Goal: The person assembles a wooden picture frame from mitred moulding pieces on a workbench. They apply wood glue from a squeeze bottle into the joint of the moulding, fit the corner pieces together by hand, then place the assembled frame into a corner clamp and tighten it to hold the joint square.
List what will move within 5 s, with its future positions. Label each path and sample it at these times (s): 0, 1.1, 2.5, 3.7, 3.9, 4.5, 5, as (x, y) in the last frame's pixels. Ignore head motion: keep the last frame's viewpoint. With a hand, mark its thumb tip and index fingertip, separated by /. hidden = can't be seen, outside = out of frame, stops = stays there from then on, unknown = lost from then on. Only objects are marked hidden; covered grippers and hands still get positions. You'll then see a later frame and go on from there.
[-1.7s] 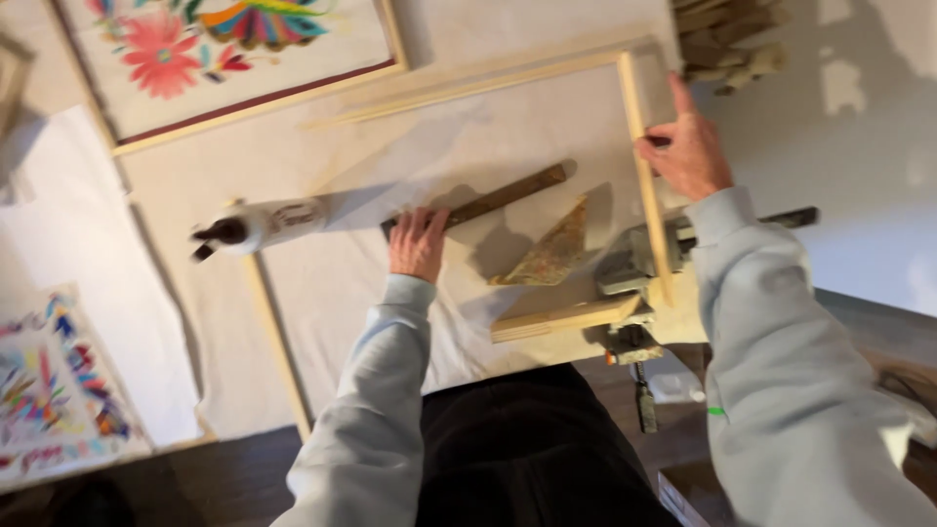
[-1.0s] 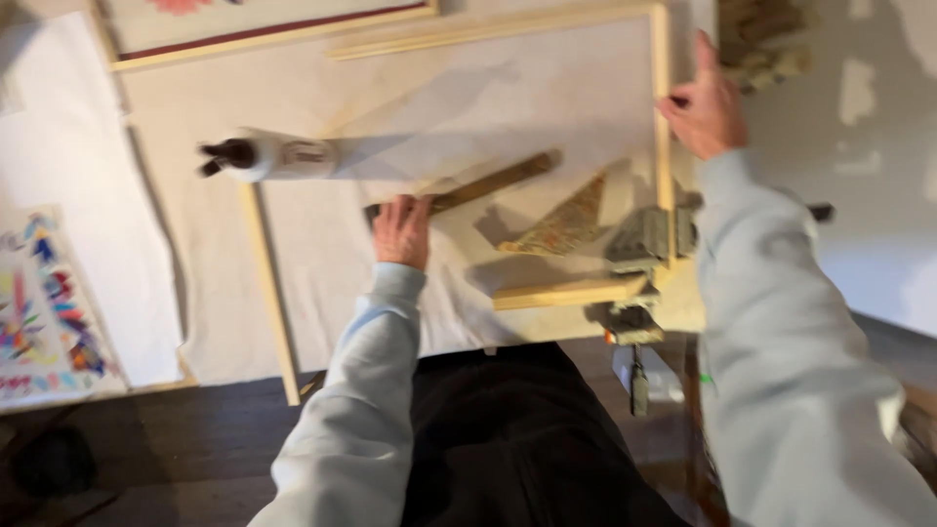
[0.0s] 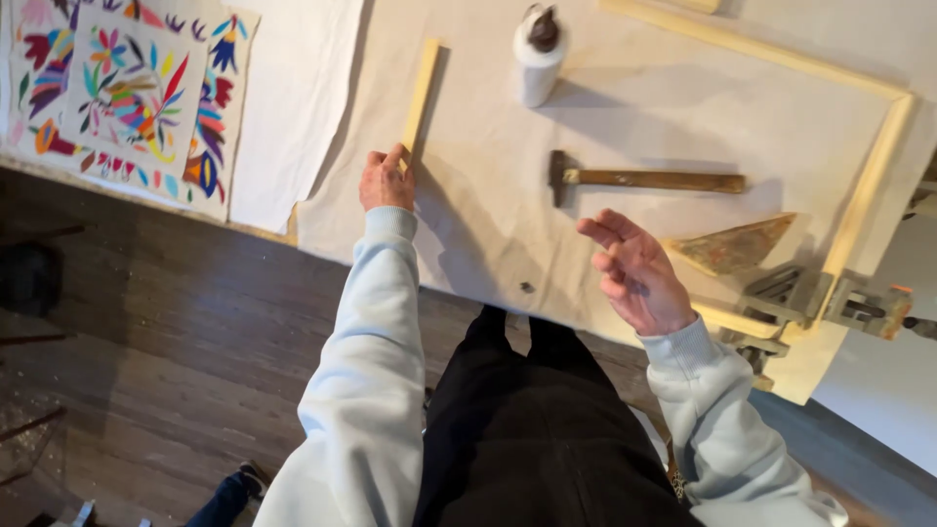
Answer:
L-shaped wooden moulding piece: (417, 117) (204, 425) (96, 470) (100, 412) stops
white glue bottle with brown nozzle: (540, 56) (540, 56) (592, 44) (623, 50) (597, 61) (563, 78) (565, 78)
left hand: (409, 174)/(404, 150) (264, 298)/(260, 301) (306, 308)/(281, 326) (352, 302)/(318, 313) (352, 304)/(319, 314) stops
right hand: (628, 248)/(601, 216) (437, 294)/(440, 311) outside outside outside/(612, 3) (643, 31)/(554, 46) (641, 32)/(555, 48)

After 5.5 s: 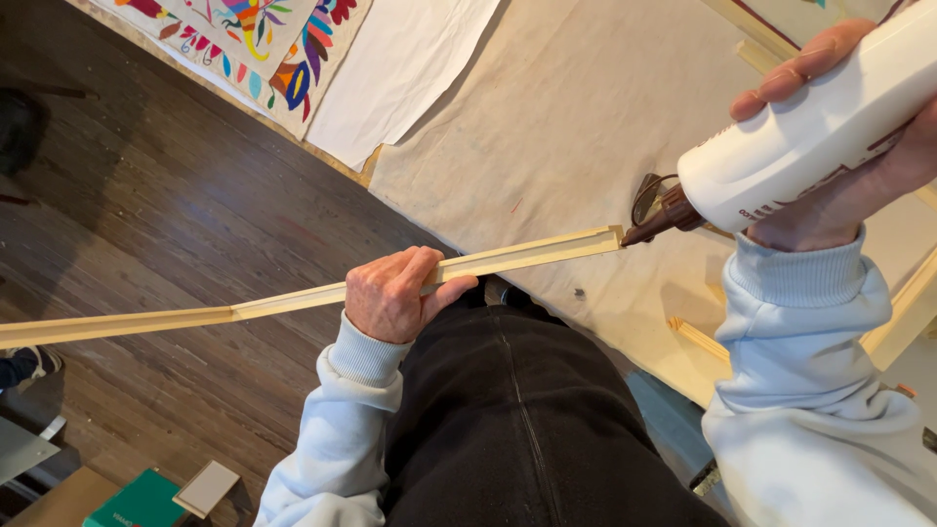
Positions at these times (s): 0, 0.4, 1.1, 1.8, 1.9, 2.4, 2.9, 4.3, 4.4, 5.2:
L-shaped wooden moulding piece: (253, 309) (253, 311) (254, 316) (148, 237) (384, 284) (409, 273) (533, 176) (358, 226) (332, 249) (286, 285)
white glue bottle with brown nozzle: (801, 138) (798, 139) (801, 117) outside (910, 149) (798, 142) (716, 165) (922, 150) (891, 135) (762, 129)
left hand: (474, 280)/(429, 277) (474, 279)/(431, 273) (474, 289)/(432, 280) (321, 282)/(346, 282) (107, 326)/(243, 307) (182, 255)/(208, 259) (379, 211)/(389, 209) (541, 197)/(539, 138) (519, 215)/(513, 159) (513, 250)/(504, 190)
right hand: outside/(821, 102) outside/(866, 83) outside/(869, 60) (922, 64)/(799, 82) (855, 78)/(740, 96) (780, 85)/(676, 106) (855, 129)/(711, 138) (876, 213)/(866, 107) (909, 176)/(858, 88) (905, 136)/(814, 79)

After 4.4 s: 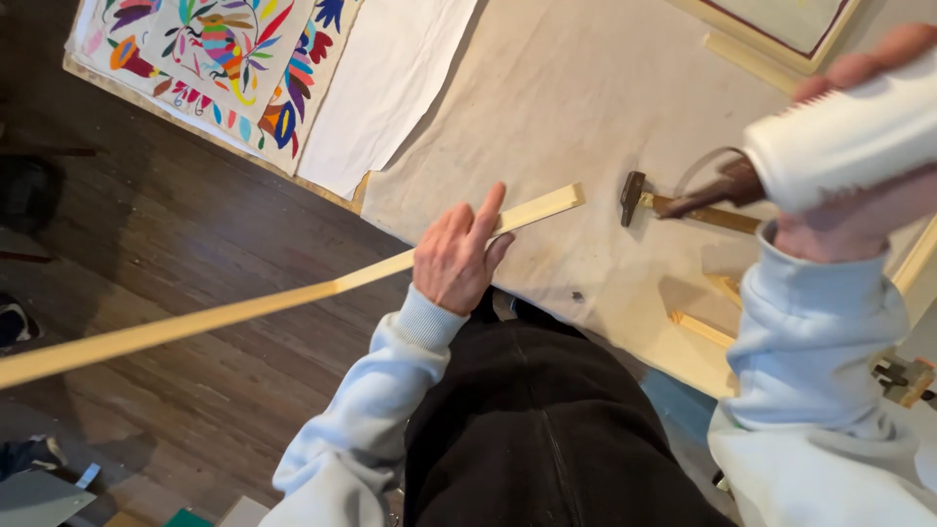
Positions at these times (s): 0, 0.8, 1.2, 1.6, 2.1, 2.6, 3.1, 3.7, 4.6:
L-shaped wooden moulding piece: (334, 287) (293, 327) (289, 329) (281, 331) (248, 345) (220, 342) (207, 334) (246, 347) (288, 390)
white glue bottle with brown nozzle: (834, 149) (739, 146) (746, 149) (740, 138) (642, 3) outside (474, 81) stops
left hand: (512, 234)/(499, 183) (508, 271)/(493, 215) (508, 277)/(492, 218) (500, 277)/(486, 220) (454, 271)/(432, 217) (391, 256)/(357, 208) (387, 250)/(351, 199) (446, 288)/(429, 234) (495, 341)/(483, 283)
right hand: (872, 171)/(817, 89) (863, 133)/(774, 85) (878, 141)/(779, 88) (871, 132)/(769, 71) outside (527, 5)/outside (491, 21)/(489, 17) (576, 255)/(538, 236) (638, 314)/(603, 304)

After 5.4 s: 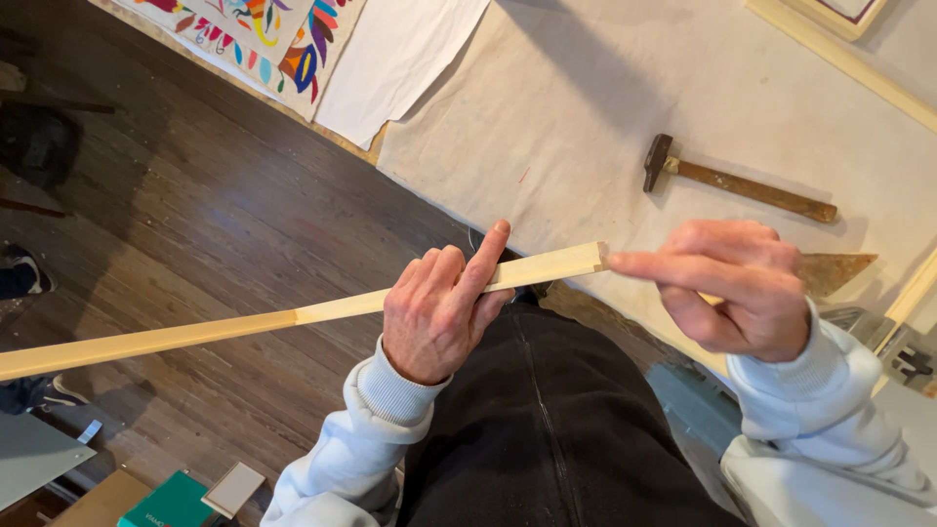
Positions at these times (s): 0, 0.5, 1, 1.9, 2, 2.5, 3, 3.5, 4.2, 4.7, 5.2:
L-shaped wooden moulding piece: (296, 316) (295, 316) (296, 315) (300, 315) (300, 316) (299, 313) (304, 326) (394, 442) (544, 148) (470, 204) (291, 295)
left hand: (510, 290)/(501, 221) (509, 285)/(498, 217) (517, 281)/(505, 214) (515, 281)/(505, 212) (514, 282)/(503, 215) (516, 285)/(506, 216) (486, 286)/(471, 218) outside (362, 201)/(374, 202) (624, 201)/(550, 94) (552, 216)/(562, 159)
right hand: (666, 266)/(631, 254) (670, 272)/(621, 261) (671, 270)/(628, 247) (687, 269)/(644, 249) (679, 264)/(636, 238) (672, 265)/(647, 238) (745, 192)/(702, 151) (528, 159)/(519, 119) (635, 109)/(740, 7) (586, 151)/(647, 58) (542, 225)/(551, 168)

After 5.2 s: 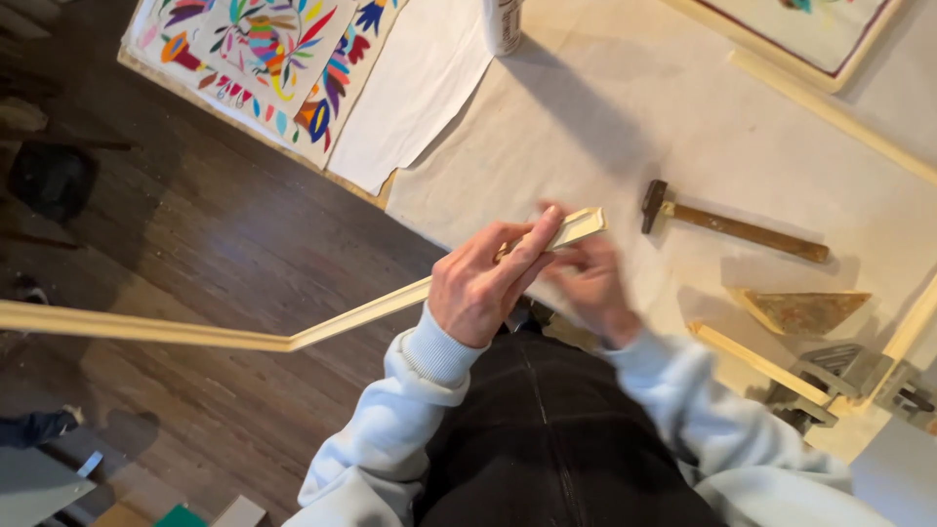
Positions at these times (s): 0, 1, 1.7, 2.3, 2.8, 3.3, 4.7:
L-shaped wooden moulding piece: (300, 340) (218, 375) (212, 378) (211, 381) (206, 385) (208, 387) (218, 391)
left hand: (550, 260)/(558, 210) (495, 296)/(502, 250) (492, 302)/(498, 257) (494, 311)/(503, 264) (492, 315)/(502, 269) (494, 313)/(496, 266) (501, 322)/(506, 275)
right hand: (541, 264)/(548, 209) (602, 262)/(575, 260) (611, 273)/(578, 273) (604, 257)/(570, 257) (597, 259)/(562, 259) (609, 262)/(574, 264) (619, 291)/(586, 292)

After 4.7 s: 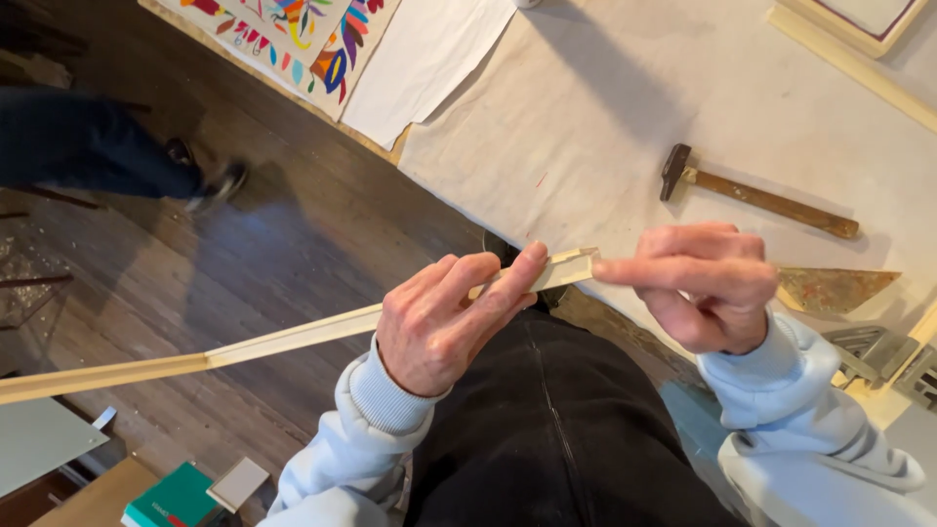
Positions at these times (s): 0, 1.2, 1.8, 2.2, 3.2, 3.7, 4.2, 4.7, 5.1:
L-shaped wooden moulding piece: (234, 353) (227, 372) (229, 369) (228, 373) (247, 428) (190, 505) outside outside outside
left hand: (528, 298)/(538, 247) (524, 312)/(541, 264) (522, 312)/(539, 263) (520, 318)/(534, 265) (491, 366)/(505, 330) (405, 471)/(415, 449) (317, 485)/(315, 465) (302, 476)/(295, 457) (314, 492)/(306, 476)
right hand: (656, 271)/(622, 270) (645, 265)/(605, 258) (651, 266)/(607, 257) (659, 275)/(618, 265) (678, 359)/(631, 337) (540, 326)/(556, 308) (487, 322)/(510, 291) (470, 323)/(480, 311) (467, 314)/(465, 321)

